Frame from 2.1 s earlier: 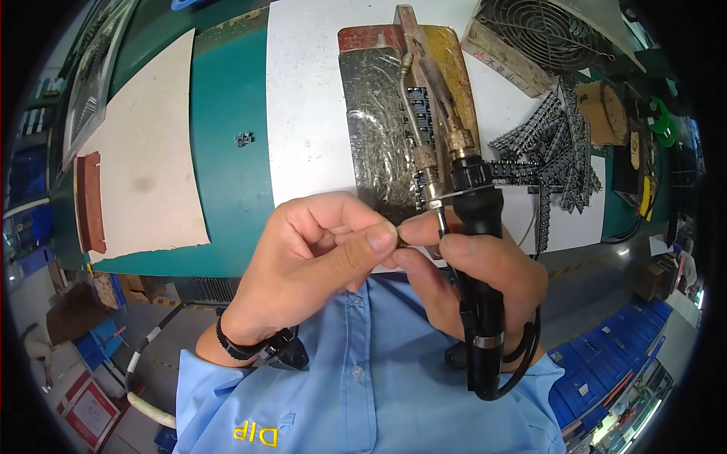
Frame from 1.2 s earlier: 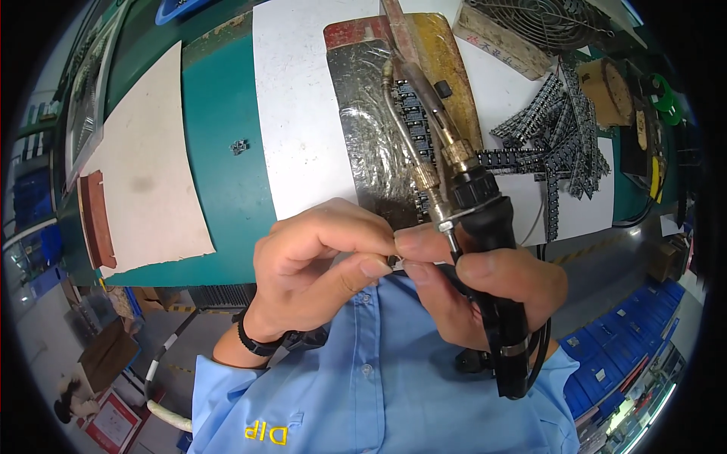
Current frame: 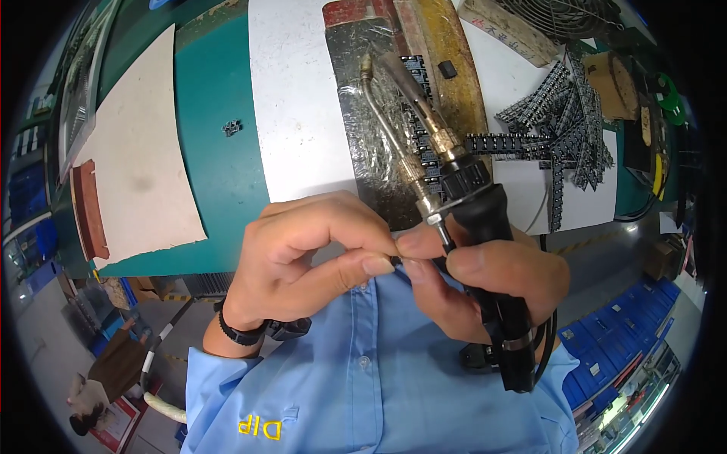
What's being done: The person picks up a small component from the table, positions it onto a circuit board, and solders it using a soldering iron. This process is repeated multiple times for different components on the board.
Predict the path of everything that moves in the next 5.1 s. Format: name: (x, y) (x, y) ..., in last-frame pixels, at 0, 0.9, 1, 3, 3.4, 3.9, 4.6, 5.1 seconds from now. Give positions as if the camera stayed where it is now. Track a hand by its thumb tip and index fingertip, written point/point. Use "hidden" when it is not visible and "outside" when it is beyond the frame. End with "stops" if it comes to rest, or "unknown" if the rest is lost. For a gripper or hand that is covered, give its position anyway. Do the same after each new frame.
soldering iron with black handle and solder feed tube: (473, 202) (511, 127) (510, 127) (485, 143) (475, 144) (643, 124) (594, 123) (494, 148)
small black switch component: (394, 261) hidden hidden hidden hidden hidden (389, 103) (394, 97)
left hand: (384, 265)/(382, 252) (383, 88)/(383, 101) (383, 88)/(384, 100) (384, 88)/(381, 103) (367, 91)/(365, 106) (439, 71)/(439, 81) (371, 94)/(378, 101) (383, 92)/(384, 102)
right hand: (439, 301)/(479, 248) (488, 201)/(504, 143) (487, 198)/(502, 140) (511, 209)/(505, 136) (499, 204)/(496, 140) (655, 140)/(653, 125) (646, 183)/(606, 119) (533, 192)/(531, 129)

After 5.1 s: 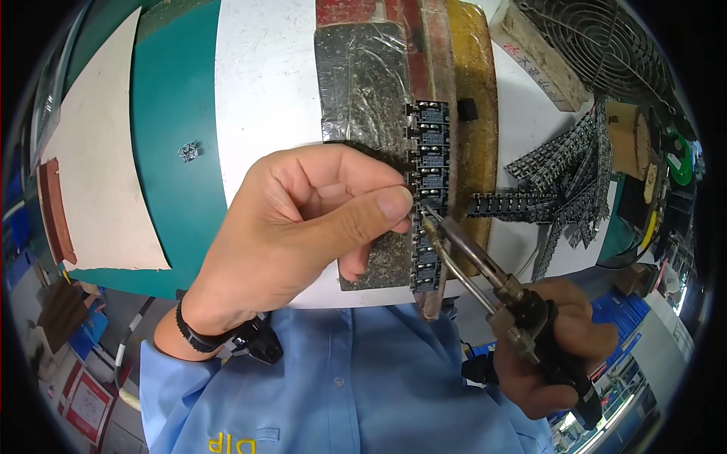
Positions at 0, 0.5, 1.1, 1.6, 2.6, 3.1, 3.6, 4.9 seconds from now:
soldering iron with black handle and solder feed tube: (527, 314) (520, 294) (522, 297) (539, 290) (674, 325) outside outside (518, 427)
small black switch component: (413, 202) (406, 189) (414, 192) hidden hidden hidden hidden hidden
small black switch component: hidden hidden hidden hidden hidden hidden (113, 252) (430, 441)
left hand: (400, 197)/(395, 201) (400, 189)/(390, 194) (402, 187)/(393, 192) (412, 184)/(400, 184) (377, 298)/(383, 285) (121, 271)/(111, 258) (111, 269)/(108, 255) (403, 432)/(416, 423)
right hand: (545, 397)/(578, 304) (556, 369)/(589, 291) (546, 345)/(579, 274) (553, 375)/(574, 286) (667, 363)/(677, 304) outside outside (429, 440)/outside

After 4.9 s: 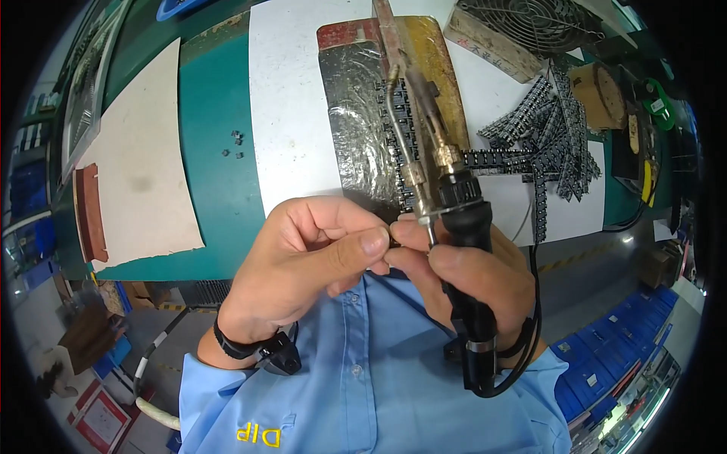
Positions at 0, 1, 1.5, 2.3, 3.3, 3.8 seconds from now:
soldering iron with black handle and solder feed tube: (462, 204) (456, 175) (448, 181) (438, 172) (479, 167) (459, 165)
small black switch component: (393, 241) (387, 224) (384, 233) (372, 231) hidden hidden
left hand: (369, 229)/(385, 241) (373, 224)/(372, 208) (377, 232)/(377, 211) (364, 234)/(362, 215) (363, 121)/(364, 134) (366, 124)/(368, 137)
right hand: (401, 264)/(433, 244) (436, 257)/(413, 223) (413, 257)/(405, 225) (393, 248)/(413, 198) (513, 227)/(508, 153) (471, 215)/(473, 148)

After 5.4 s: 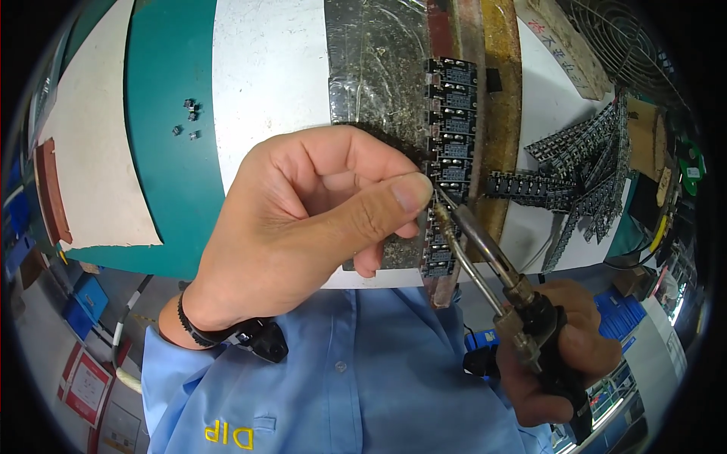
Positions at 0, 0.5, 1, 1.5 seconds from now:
right hand: (538, 389)/(568, 323) (527, 414)/(579, 321) (522, 430)/(574, 334) (522, 434)/(571, 336)

